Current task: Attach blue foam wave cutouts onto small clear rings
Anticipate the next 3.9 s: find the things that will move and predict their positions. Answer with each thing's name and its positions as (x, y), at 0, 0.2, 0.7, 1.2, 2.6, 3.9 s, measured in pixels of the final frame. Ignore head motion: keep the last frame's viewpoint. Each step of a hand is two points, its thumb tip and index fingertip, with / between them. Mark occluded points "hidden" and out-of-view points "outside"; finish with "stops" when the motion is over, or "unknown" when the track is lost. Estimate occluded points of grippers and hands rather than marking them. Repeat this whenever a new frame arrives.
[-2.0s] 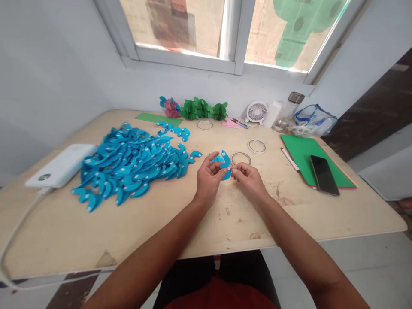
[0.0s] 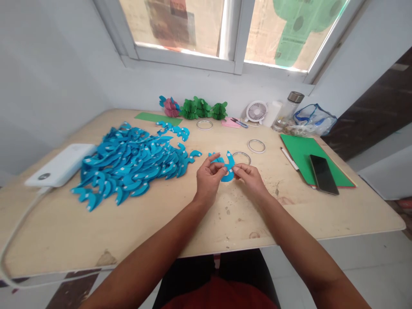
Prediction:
strung blue wave cutouts: (229, 168) (229, 168) (231, 169) (231, 168) (230, 174) (231, 176)

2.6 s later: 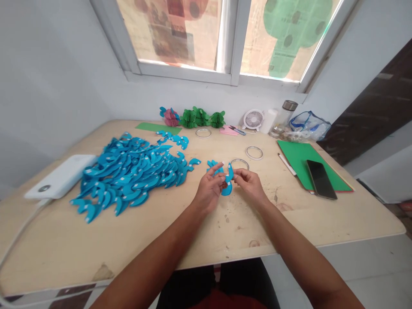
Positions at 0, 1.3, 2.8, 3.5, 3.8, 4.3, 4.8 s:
strung blue wave cutouts: (229, 181) (229, 184) (243, 219) (243, 219) (245, 206) (226, 179) (234, 177)
left hand: (228, 177)/(224, 165) (227, 179)/(225, 163) (236, 213)/(245, 209) (237, 213)/(249, 209) (237, 206)/(247, 199) (226, 176)/(217, 167) (232, 180)/(223, 168)
right hand: (232, 176)/(229, 177) (232, 177)/(234, 180) (240, 169)/(240, 172) (240, 169)/(242, 171) (242, 168)/(243, 171) (239, 171)/(241, 162) (238, 172)/(244, 157)

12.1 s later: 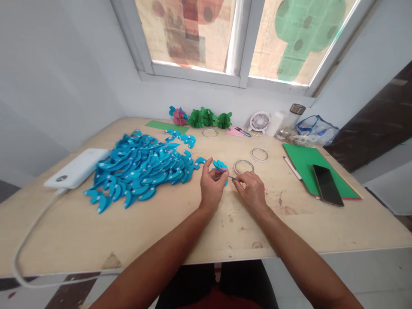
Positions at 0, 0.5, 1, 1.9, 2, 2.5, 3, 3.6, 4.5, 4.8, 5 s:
strung blue wave cutouts: (229, 177) (231, 179) (235, 188) (235, 188) (235, 188) (235, 186) (232, 184) (235, 183) (228, 183) stops
left hand: (228, 173)/(213, 159) (229, 170)/(214, 158) (239, 181)/(228, 159) (241, 182)/(232, 162) (240, 181)/(231, 162) (237, 179)/(232, 165) (238, 179)/(239, 173) (238, 181)/(241, 175) stops
right hand: (235, 180)/(235, 185) (234, 178)/(234, 188) (238, 174)/(235, 174) (239, 175)/(237, 173) (240, 176)/(238, 173) (239, 175)/(238, 175) (242, 172)/(240, 171) (240, 174)/(241, 177) (238, 177)/(240, 180) stops

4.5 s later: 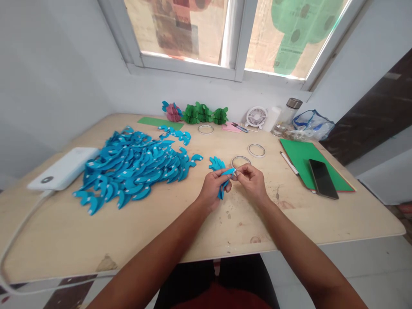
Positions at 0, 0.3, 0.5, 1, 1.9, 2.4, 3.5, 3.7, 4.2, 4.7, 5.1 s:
strung blue wave cutouts: (225, 180) (225, 180) (226, 180) (224, 178) (229, 176) (230, 175) (230, 173) stops
left hand: (234, 176)/(235, 174) (234, 175)/(236, 174) (235, 176)/(236, 173) (230, 173)/(224, 161) (231, 176)/(226, 161) (229, 179)/(224, 161) (228, 175)/(226, 161) (227, 175)/(226, 161) (228, 175)/(223, 160) stops
right hand: (236, 173)/(237, 176) (236, 174)/(237, 178) (236, 175)/(237, 178) (237, 171)/(238, 174) (235, 173)/(236, 177) (234, 175)/(236, 177) (233, 180)/(233, 182) (233, 181)/(233, 182) (231, 179)/(233, 181) stops

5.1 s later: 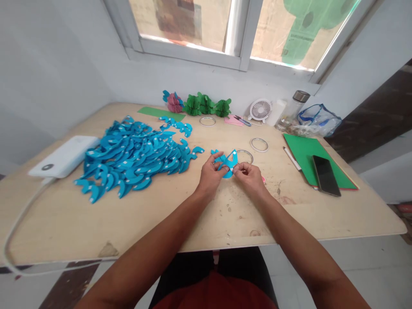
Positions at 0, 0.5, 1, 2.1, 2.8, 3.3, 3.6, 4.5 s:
strung blue wave cutouts: (231, 165) (231, 165) (233, 165) (229, 163) (234, 164) (233, 167) (231, 169) (220, 172)
left hand: (230, 168)/(224, 153) (231, 169)/(224, 153) (233, 170)/(224, 154) (230, 166)/(219, 153) (233, 166)/(226, 155) (231, 168)/(226, 157) (230, 167)/(227, 157) (210, 166)/(209, 170)

